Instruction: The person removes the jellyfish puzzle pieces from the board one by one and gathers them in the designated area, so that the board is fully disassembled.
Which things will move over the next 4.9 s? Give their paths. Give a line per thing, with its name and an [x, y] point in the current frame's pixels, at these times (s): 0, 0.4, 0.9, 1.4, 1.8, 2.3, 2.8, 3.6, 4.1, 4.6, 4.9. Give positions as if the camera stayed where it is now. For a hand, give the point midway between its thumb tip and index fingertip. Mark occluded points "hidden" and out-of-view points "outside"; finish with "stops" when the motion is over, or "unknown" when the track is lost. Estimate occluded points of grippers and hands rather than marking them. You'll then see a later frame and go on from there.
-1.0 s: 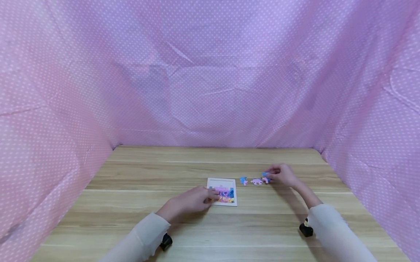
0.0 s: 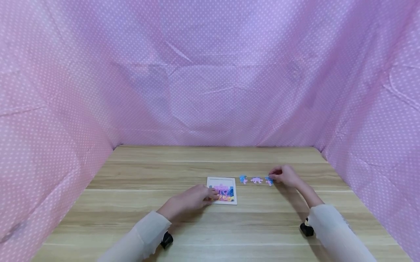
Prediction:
right hand: [269, 178] [261, 172] [242, 173] [229, 179] [229, 188] [229, 192] stops

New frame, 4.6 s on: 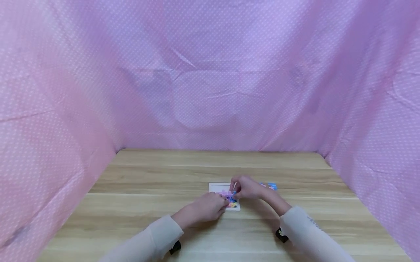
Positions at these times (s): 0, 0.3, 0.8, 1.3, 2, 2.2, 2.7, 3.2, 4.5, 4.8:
pink and dark blue edge puzzle piece: [232, 195] [233, 195] [232, 194] [232, 194] [232, 195] [232, 194] [232, 194] [233, 191] [273, 194] [276, 197]
right hand: [232, 197] [232, 197] [232, 197] [232, 197] [232, 198] [231, 197] [231, 197] [233, 194] [273, 193] [277, 197]

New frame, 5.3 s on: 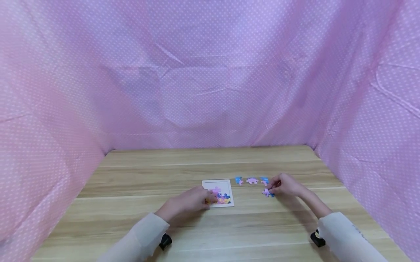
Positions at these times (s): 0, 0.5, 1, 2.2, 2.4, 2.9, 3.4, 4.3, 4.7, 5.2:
pink and purple center puzzle piece: [219, 193] [219, 193] [219, 193] [219, 193] [217, 193] [216, 193] [217, 193] [243, 187] [254, 191] [254, 195]
right hand: [269, 193] [267, 191] [251, 185] [217, 193] [216, 194] [214, 193] [214, 191] [243, 185] [255, 189] [254, 195]

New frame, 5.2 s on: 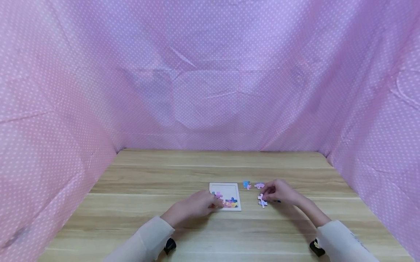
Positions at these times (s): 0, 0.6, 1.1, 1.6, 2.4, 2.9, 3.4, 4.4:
green and pink edge puzzle piece: [217, 194] [217, 194] [217, 194] [217, 194] [217, 194] [216, 194] [216, 195] [224, 188]
right hand: [262, 199] [262, 200] [256, 196] [236, 190] [214, 196] [215, 196] [216, 198] [223, 189]

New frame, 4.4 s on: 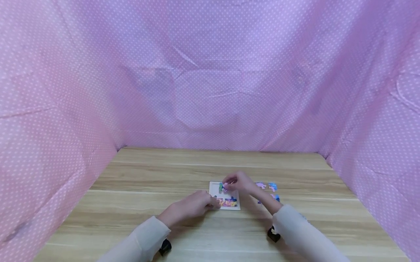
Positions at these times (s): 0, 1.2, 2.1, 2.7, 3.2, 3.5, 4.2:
green and pink edge puzzle piece: [224, 187] [250, 195] [250, 197] hidden hidden hidden hidden
right hand: [223, 187] [249, 195] [248, 193] [233, 197] [232, 202] stops

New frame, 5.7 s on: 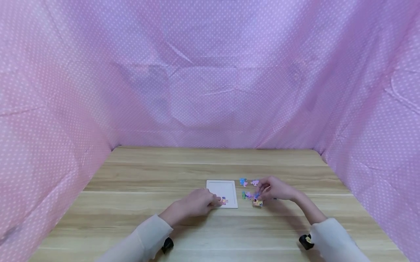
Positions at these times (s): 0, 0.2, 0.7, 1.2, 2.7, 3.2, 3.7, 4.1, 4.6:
yellow and blue corner puzzle piece: [257, 202] [263, 204] [274, 212] [276, 213] [276, 214] hidden hidden hidden hidden
right hand: [258, 199] [263, 201] [274, 210] [274, 212] [228, 196] [223, 202] [221, 204] [222, 204] [226, 200]

